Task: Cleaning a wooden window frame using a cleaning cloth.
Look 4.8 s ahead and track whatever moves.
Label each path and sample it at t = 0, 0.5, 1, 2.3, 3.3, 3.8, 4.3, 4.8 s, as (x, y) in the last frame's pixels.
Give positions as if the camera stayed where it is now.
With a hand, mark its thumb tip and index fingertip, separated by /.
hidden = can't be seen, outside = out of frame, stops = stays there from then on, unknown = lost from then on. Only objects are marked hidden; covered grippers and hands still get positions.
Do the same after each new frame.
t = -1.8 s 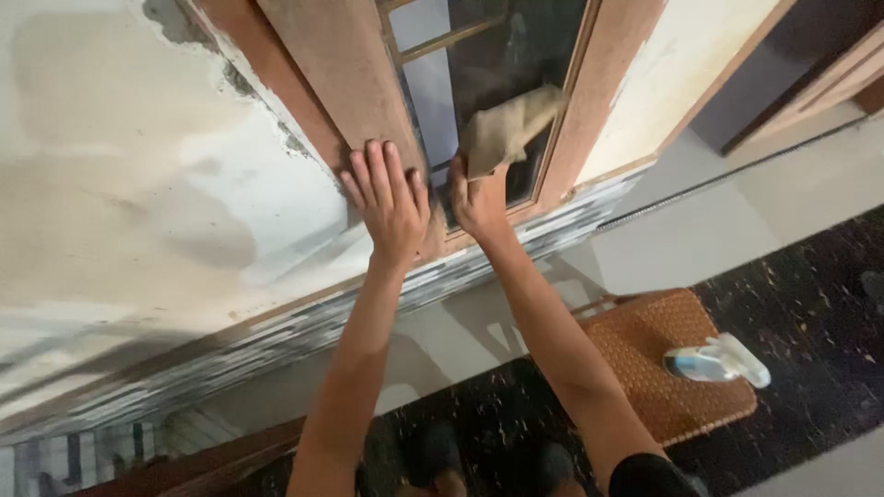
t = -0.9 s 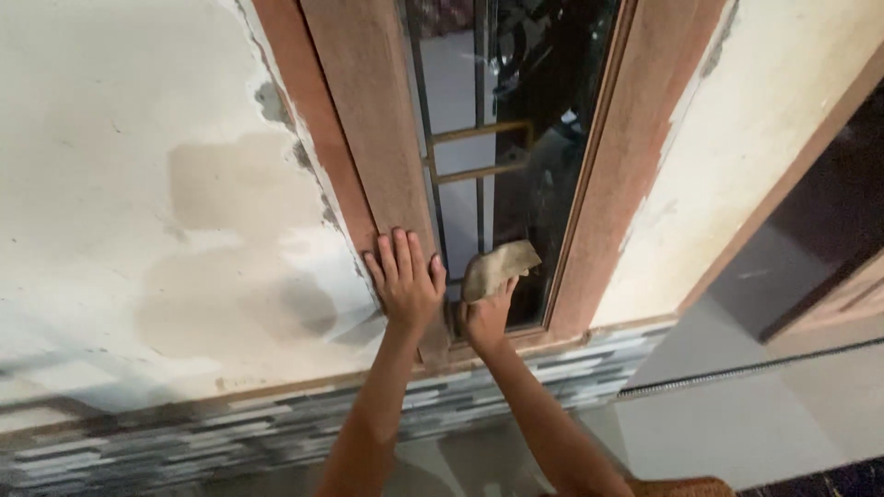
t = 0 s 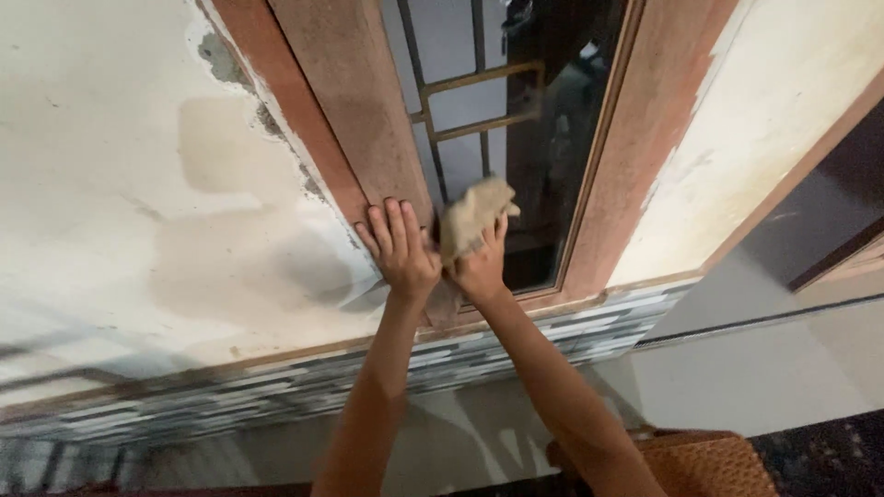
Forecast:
beige cleaning cloth: (474, 215) (486, 175) (542, 211) (567, 119) (537, 252) (516, 305) (540, 341) (452, 241)
left hand: (417, 235)/(403, 203) (421, 229)/(402, 203) (420, 229)/(398, 203) (416, 236)/(391, 210) (418, 233)/(396, 208) (454, 273)/(436, 242) (498, 325)/(513, 318) (494, 251)/(468, 234)
right hand: (443, 246)/(451, 219) (460, 220)/(466, 193) (508, 236)/(516, 210) (525, 151)/(530, 123) (508, 264)/(517, 245) (544, 291)/(542, 284) (552, 316)/(545, 304) (589, 174)/(623, 133)

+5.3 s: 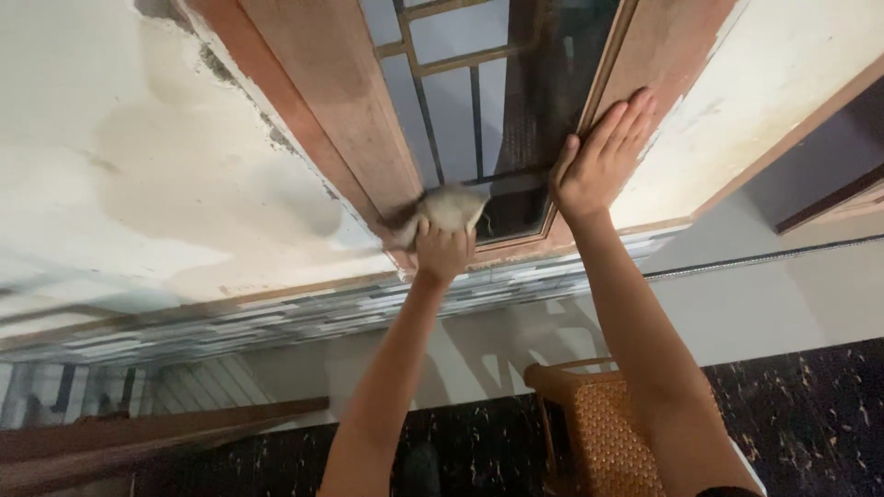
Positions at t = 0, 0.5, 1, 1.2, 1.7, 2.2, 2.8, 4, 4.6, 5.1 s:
beige cleaning cloth: (445, 214) (453, 159) (471, 225) (465, 211) (475, 240) (452, 277) (495, 387) (542, 229) outside hidden
left hand: (473, 227)/(461, 224) (487, 175)/(470, 149) (481, 245)/(478, 225) (491, 221)/(488, 189) (477, 255)/(493, 233) (475, 297)/(495, 279) (475, 357)/(473, 358) (425, 261)/(433, 241) unknown
right hand: (574, 131)/(621, 99) (569, 131)/(612, 97) (571, 137)/(615, 106) (569, 133)/(609, 99) (566, 136)/(609, 103) (566, 145)/(612, 113) (582, 224)/(589, 221) (541, 200)/(527, 209) outside unknown

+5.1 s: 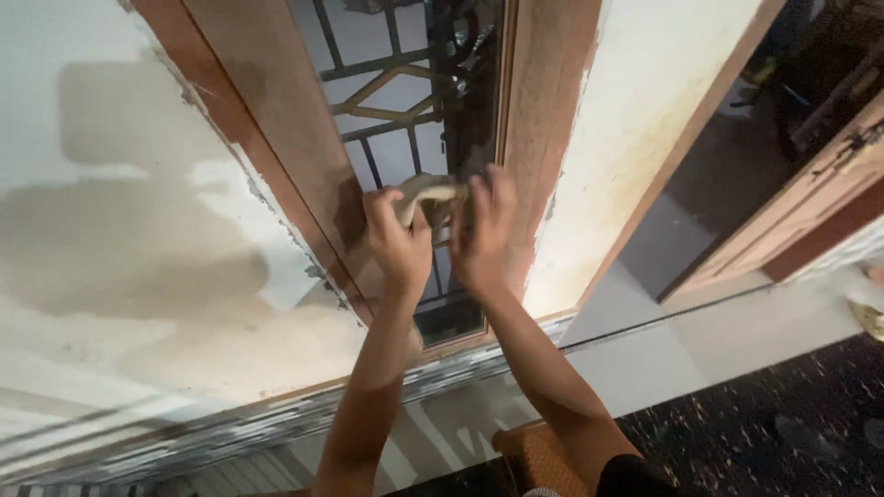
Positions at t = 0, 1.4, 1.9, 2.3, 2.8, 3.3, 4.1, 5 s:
beige cleaning cloth: (427, 197) (456, 136) (454, 179) (445, 131) (444, 148) (461, 170) (452, 203) (438, 249)
left hand: (415, 201)/(397, 188) (449, 134)/(409, 93) (431, 199)/(432, 199) (453, 186)/(442, 138) (457, 186)/(443, 157) (468, 202)/(454, 175) (457, 229)/(444, 207) (454, 269)/(443, 260)
right hand: (458, 205)/(477, 176) (434, 181)/(460, 137) (440, 213)/(461, 174) (435, 181)/(450, 135) (436, 178)/(445, 143) (445, 196)/(456, 160) (441, 226)/(447, 194) (432, 269)/(436, 240)

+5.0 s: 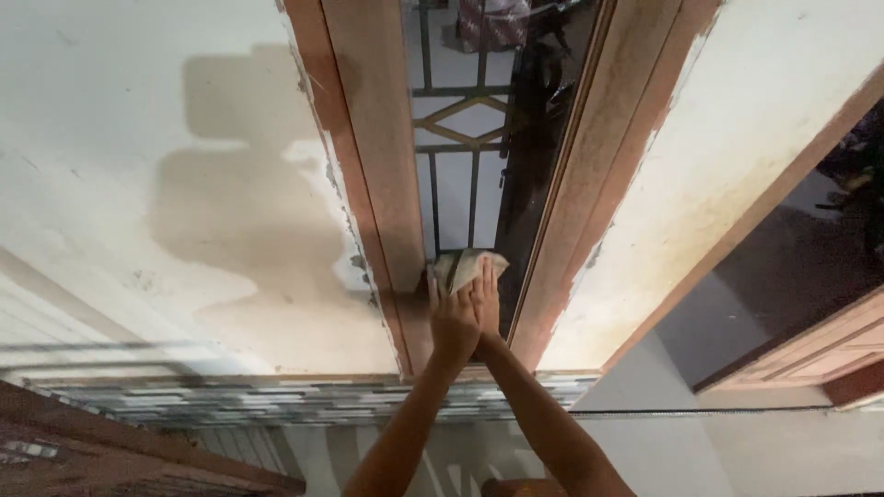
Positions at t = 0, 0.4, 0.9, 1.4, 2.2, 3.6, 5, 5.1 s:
beige cleaning cloth: (466, 271) (496, 207) (484, 283) (470, 355) (444, 416) (539, 425) (449, 390) (444, 383)
white and blue spray bottle: outside outside outside outside outside outside (497, 373) (489, 367)
left hand: (476, 294)/(467, 283) (505, 239)/(500, 221) (491, 309)/(483, 289) (439, 349)/(420, 326) (432, 388)/(436, 388) (559, 414)/(542, 399) (449, 378)/(434, 368) (444, 373)/(433, 365)
right hand: (455, 288)/(465, 262) (472, 228)/(499, 202) (463, 300)/(479, 275) (483, 339)/(478, 339) (451, 418)/(457, 398) (566, 401)/(542, 411) (502, 377)/(506, 364) (486, 371)/(490, 360)

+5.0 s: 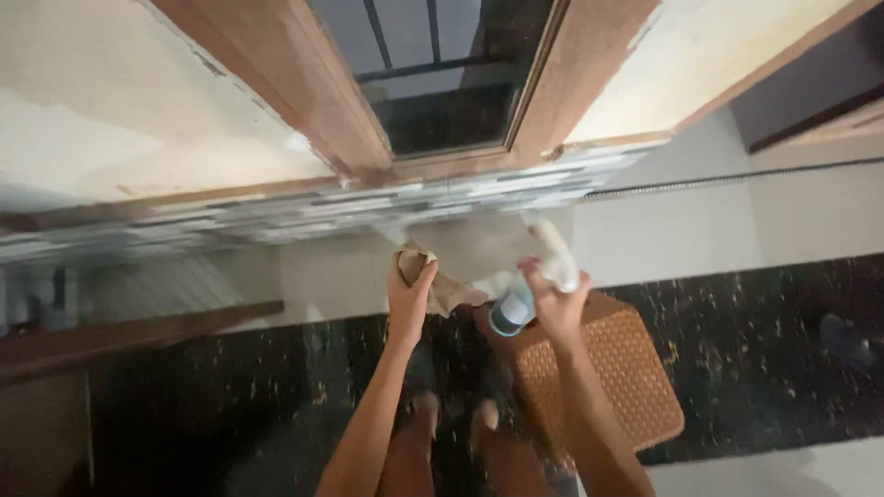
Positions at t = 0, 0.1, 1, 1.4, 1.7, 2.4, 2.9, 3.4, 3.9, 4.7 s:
beige cleaning cloth: (434, 280) (426, 268) (407, 256) (409, 262) (416, 272) (537, 334) (524, 329) (467, 280) (498, 159) (440, 163)
white and blue spray bottle: (532, 286) (514, 265) (464, 233) (467, 238) (515, 284) (641, 444) (639, 447) (639, 447) hidden hidden
left hand: (432, 262)/(408, 244) (425, 252)/(408, 238) (413, 247)/(405, 240) (412, 252)/(400, 241) (420, 261)/(402, 248) (528, 308)/(531, 300) (519, 317)/(525, 313) (421, 214)/(414, 228) (424, 206)/(425, 199) (389, 176)/(380, 146)
right hand: (530, 262)/(538, 236) (500, 250)/(508, 228) (457, 226)/(464, 206) (459, 230)/(467, 210) (512, 269)/(523, 253) (637, 427)/(688, 441) (511, 361)/(556, 335) (488, 262)/(484, 261) (477, 181)/(503, 145) (412, 166)/(430, 137)

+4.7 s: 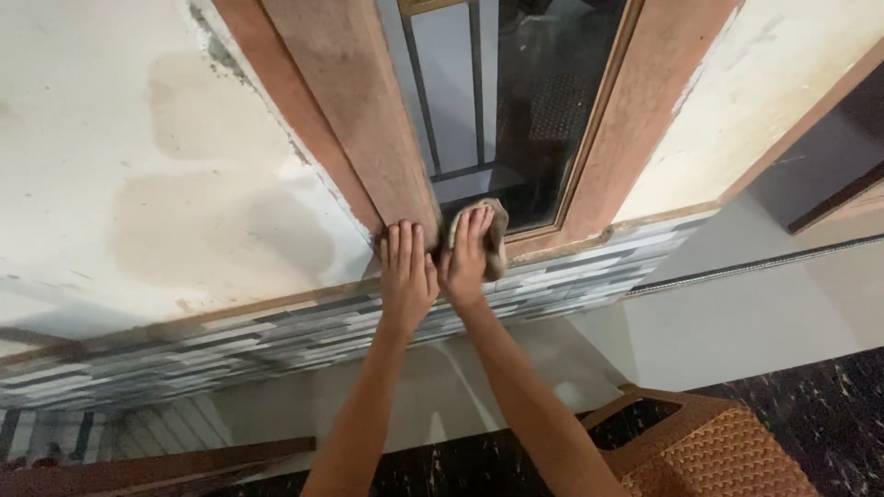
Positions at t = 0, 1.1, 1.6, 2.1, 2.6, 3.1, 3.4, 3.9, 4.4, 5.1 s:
beige cleaning cloth: (481, 236) (476, 254) (484, 239) (491, 228) (547, 174) (538, 161) (541, 202) (553, 154) (529, 246) (553, 262)
left hand: (428, 257)/(417, 227) (414, 262)/(407, 240) (428, 251)/(428, 230) (439, 246)/(429, 224) (518, 245)/(516, 205) (516, 231)/(506, 194) (507, 256)/(509, 225) (512, 227)/(516, 189) (510, 300)/(510, 268) (434, 288)/(431, 263)
right hand: (450, 243)/(468, 211) (449, 265)/(449, 236) (450, 255)/(458, 223) (446, 240)/(457, 208) (504, 187)/(534, 153) (492, 177)/(523, 140) (500, 216)/(529, 189) (506, 175)/(541, 134) (498, 257)/(527, 230) (592, 250)/(595, 249)

